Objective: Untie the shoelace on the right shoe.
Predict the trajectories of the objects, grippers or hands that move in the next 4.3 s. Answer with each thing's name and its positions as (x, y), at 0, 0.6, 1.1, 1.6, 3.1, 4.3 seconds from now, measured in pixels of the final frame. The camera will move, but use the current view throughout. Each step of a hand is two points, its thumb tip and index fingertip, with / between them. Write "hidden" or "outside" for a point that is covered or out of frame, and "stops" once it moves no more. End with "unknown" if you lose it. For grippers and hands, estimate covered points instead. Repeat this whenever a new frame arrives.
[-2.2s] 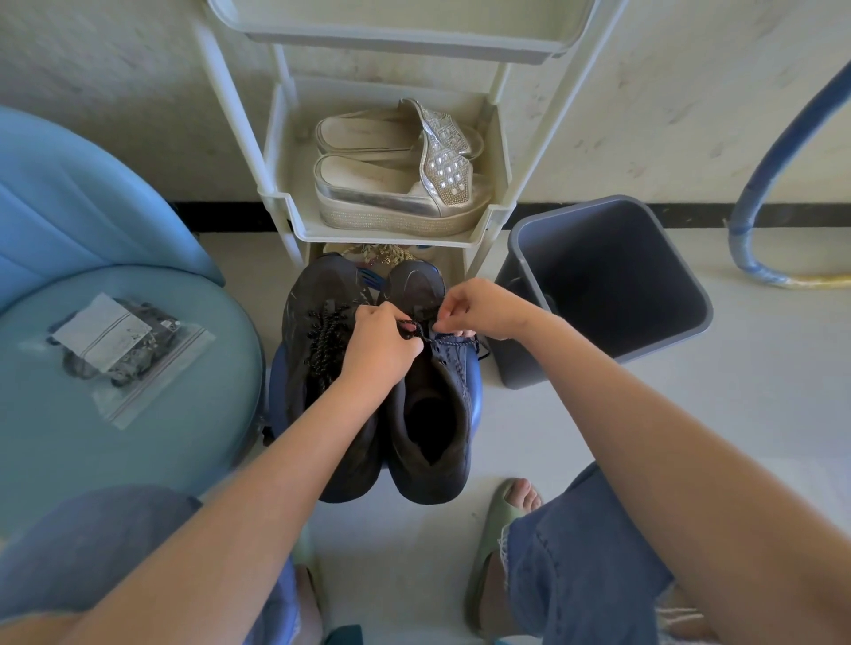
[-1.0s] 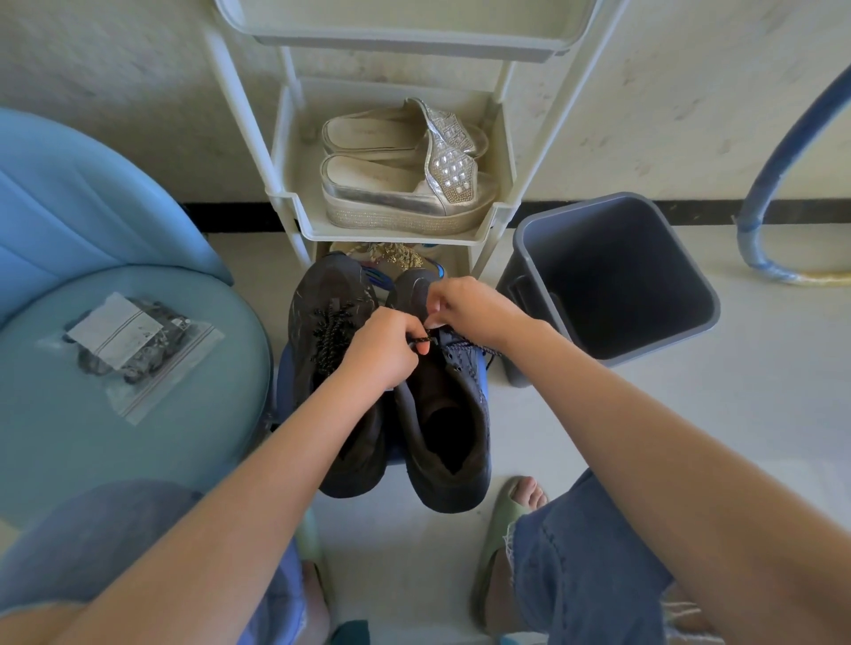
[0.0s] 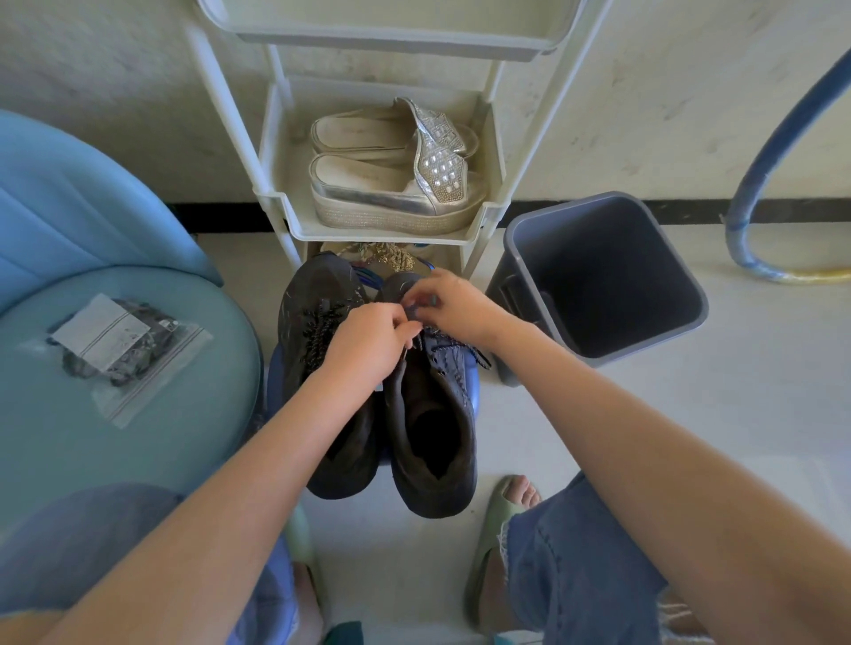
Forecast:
black shoelace: (436, 339) (433, 342) (433, 345) (404, 330) (409, 319) (379, 304)
left hand: (417, 320)/(409, 345) (389, 319)/(389, 332) (425, 338)/(413, 332) (374, 250)/(387, 261) (408, 309)/(400, 282) (347, 276)/(360, 281)
right hand: (416, 313)/(407, 308) (440, 338)/(442, 339) (416, 338)/(415, 334) (413, 359)/(417, 354) (413, 334)/(418, 334) (427, 340)/(417, 335)

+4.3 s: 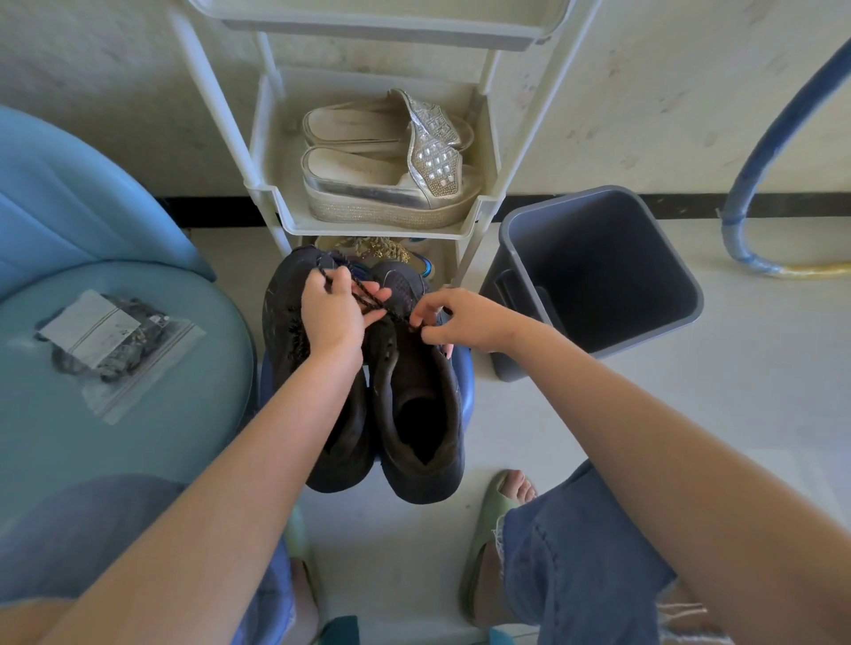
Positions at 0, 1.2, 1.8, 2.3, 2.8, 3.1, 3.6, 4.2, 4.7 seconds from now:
black shoelace: (372, 299) (415, 312) (406, 328) (399, 320) (395, 318) (430, 308) (430, 309) (395, 323) (399, 313)
left hand: (340, 271)/(353, 275) (393, 308)/(360, 261) (393, 326)/(364, 287) (398, 325)/(374, 308) (389, 320)/(376, 317) (388, 326)/(375, 322) (382, 323)/(370, 319) stops
right hand: (421, 336)/(411, 330) (432, 296)/(427, 302) (401, 319)/(406, 315) (400, 331)/(403, 322) (401, 308)/(407, 314) (441, 271)/(446, 262) (453, 280)/(460, 285) (389, 318)/(400, 314) (397, 315)/(401, 304)

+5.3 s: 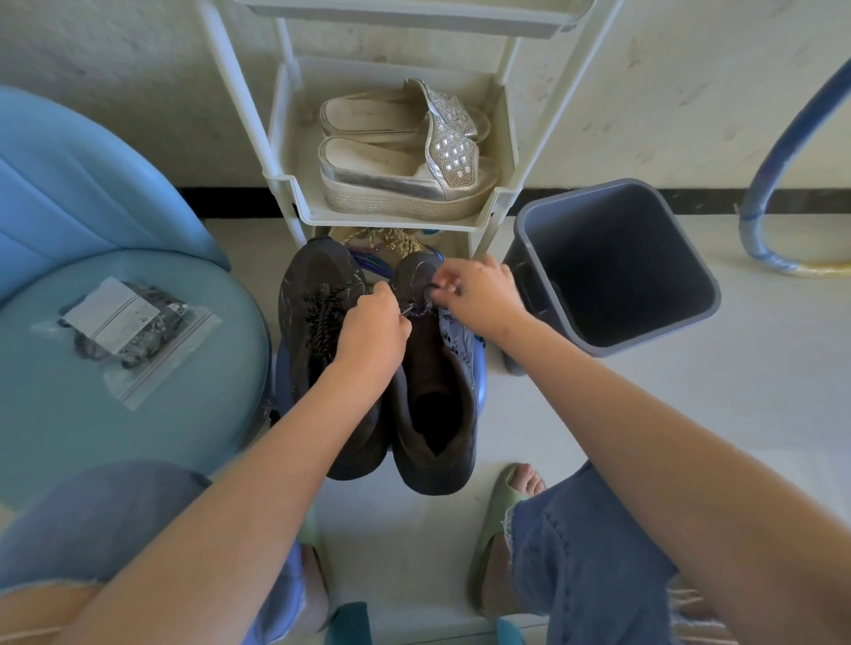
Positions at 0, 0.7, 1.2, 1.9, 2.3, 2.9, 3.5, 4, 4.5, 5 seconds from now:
black shoelace: (420, 303) (420, 334) (458, 314) (434, 303) (435, 305) (437, 315) (419, 295) (434, 297) (434, 304) (348, 230)
left hand: (399, 312)/(387, 304) (402, 319)/(388, 313) (397, 316)/(381, 305) (408, 286)/(406, 290) (443, 310)/(425, 304) (437, 323)/(436, 304) (403, 258)/(400, 244) (426, 289)/(422, 286) (428, 326)/(423, 304) (346, 224)/(361, 233)
right hand: (435, 282)/(435, 274) (421, 330)/(430, 335) (470, 281)/(482, 284) (456, 337)/(457, 347) (443, 334)/(449, 346) (447, 334)/(453, 341) (448, 334)/(454, 342) (446, 334)/(454, 339) (439, 334)/(451, 339) (447, 330)/(451, 340)

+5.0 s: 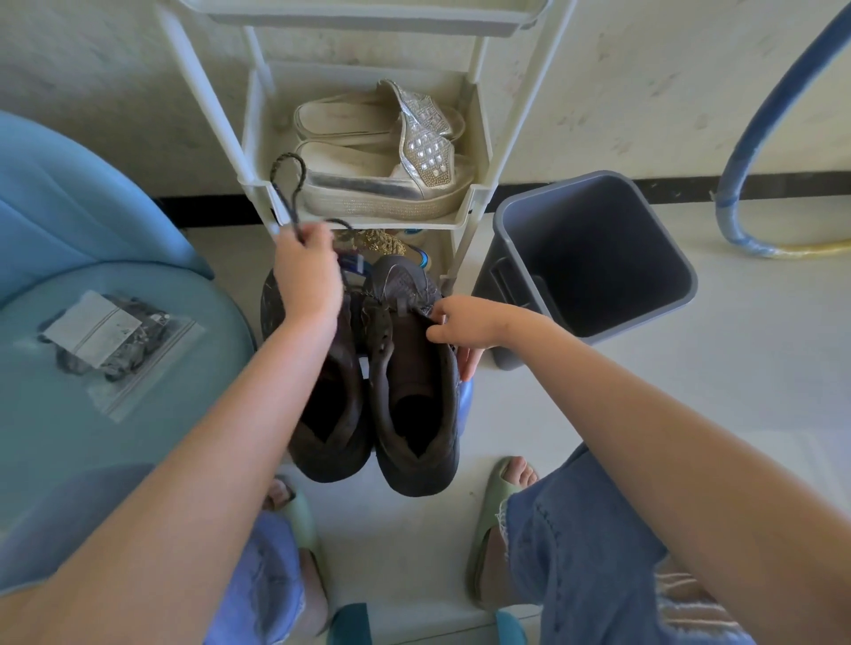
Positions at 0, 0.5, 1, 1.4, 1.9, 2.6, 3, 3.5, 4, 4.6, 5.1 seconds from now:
black shoelace: (326, 233) (409, 288) (419, 298) (461, 279) (420, 299) (415, 296) (446, 282) (407, 297) (455, 287) (411, 294) (449, 301)
left hand: (323, 228)/(338, 235) (400, 324)/(373, 265) (388, 313)/(359, 311) (351, 312)/(347, 312) (386, 311)/(358, 301) (368, 306)/(358, 303) (353, 312)/(361, 296) (356, 307)/(361, 301) (350, 313)/(359, 279) (369, 310)/(362, 248) (358, 323)/(359, 335)
right hand: (430, 328)/(435, 338) (422, 307)/(420, 301) (442, 297)/(446, 301) (532, 234)/(536, 224) (419, 303)/(428, 300) (412, 298)/(419, 302) (495, 247)/(502, 245) (398, 300)/(413, 301) (507, 259)/(500, 266) (412, 296)/(419, 294) (526, 277)/(526, 261)

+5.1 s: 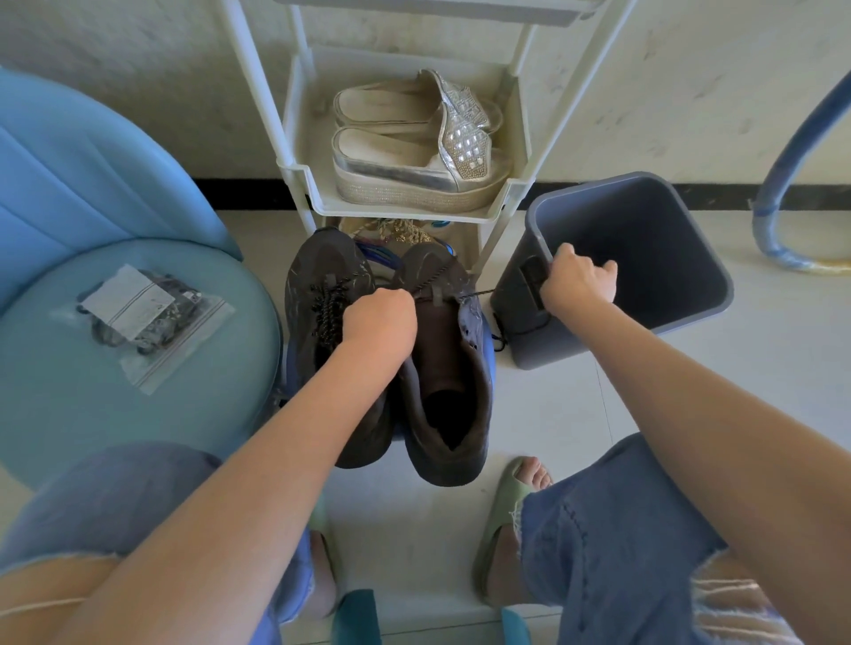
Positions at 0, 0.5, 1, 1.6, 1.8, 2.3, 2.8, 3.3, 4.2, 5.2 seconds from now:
black shoelace: (476, 295) (438, 287) (442, 285) (458, 280) (485, 282) (446, 291) (488, 287) (428, 296) (434, 294) (483, 299)
left hand: (386, 311)/(387, 324) (417, 284)/(392, 277) (382, 271)/(393, 250) (443, 308)/(423, 275) (405, 303)/(415, 262) (421, 300)/(416, 287) (395, 309)/(396, 253) (414, 306)/(413, 265) (420, 294)/(412, 262) (426, 295)/(431, 282)
right hand: (557, 276)/(557, 259) (438, 276)/(453, 297) (463, 280)/(463, 291) (475, 281)/(474, 291) (514, 275)/(526, 261) (453, 293)/(476, 310) (533, 274)/(530, 278) (416, 304)/(422, 289) (425, 299)/(430, 296) (480, 272)/(471, 270)

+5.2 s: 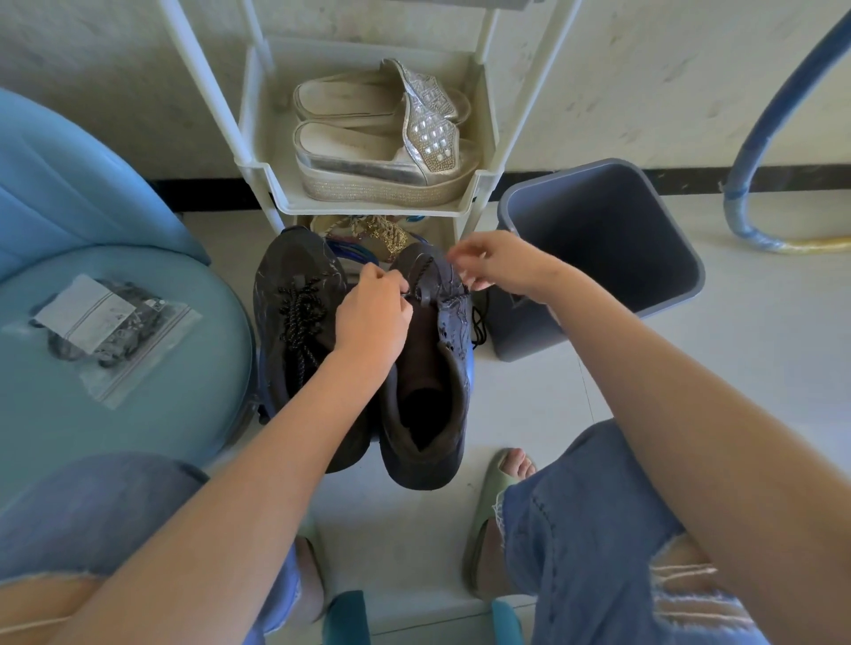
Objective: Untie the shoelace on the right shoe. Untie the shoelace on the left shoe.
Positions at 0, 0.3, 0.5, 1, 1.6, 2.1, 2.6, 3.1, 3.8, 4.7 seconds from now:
black sneaker: (424, 366) (424, 366) (422, 367) (423, 363) (416, 368) (413, 371) (409, 373) (400, 377) stops
black shoelace: (452, 295) (457, 307) (463, 305) (456, 268) (440, 226) (433, 308) (352, 298) stops
black shoelace: (300, 313) (300, 313) (300, 313) (300, 313) (300, 313) (300, 313) (300, 313) (299, 328) (295, 302) (270, 258)
left hand: (398, 293)/(402, 279) (390, 303)/(401, 274) (378, 307)/(398, 276) (372, 310)/(393, 270) (463, 292)/(469, 308) (380, 284)/(366, 259) (307, 305)/(281, 272) (291, 323)/(282, 316) (301, 353)/(296, 329) (192, 282)/(185, 295)
right hand: (451, 267)/(443, 264) (438, 296)/(448, 295) (450, 295)/(457, 306) (452, 217)/(451, 227) (450, 86)/(452, 113) (453, 280)/(449, 277) (412, 268)/(395, 263) (313, 335)/(306, 324) (312, 290)/(320, 299) (354, 220)/(361, 243)

